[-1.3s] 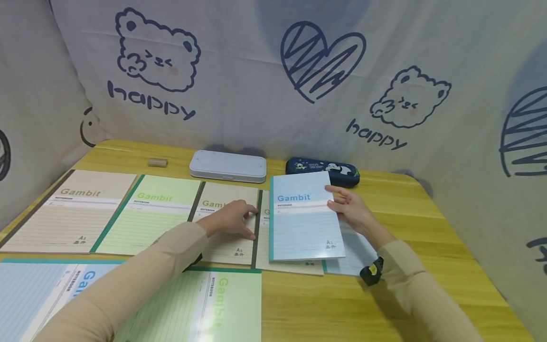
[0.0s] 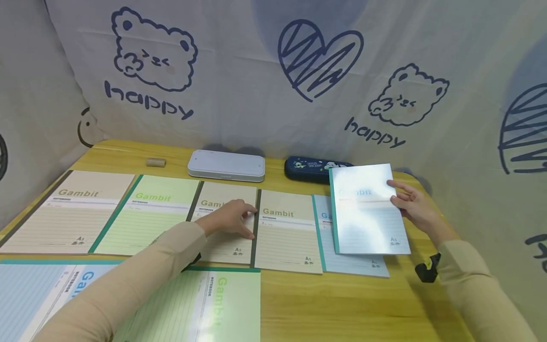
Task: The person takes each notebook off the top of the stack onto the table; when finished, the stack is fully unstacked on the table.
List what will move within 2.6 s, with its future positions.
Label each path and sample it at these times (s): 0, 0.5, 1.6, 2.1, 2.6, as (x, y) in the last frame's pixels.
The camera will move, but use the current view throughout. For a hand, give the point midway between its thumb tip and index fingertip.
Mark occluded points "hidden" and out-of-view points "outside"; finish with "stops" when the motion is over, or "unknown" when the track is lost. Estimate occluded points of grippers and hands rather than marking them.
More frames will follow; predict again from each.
light blue Gambit notebook: (368, 210) (386, 215) hidden (407, 239) (405, 240)
right hand: (378, 188) (394, 191) unknown

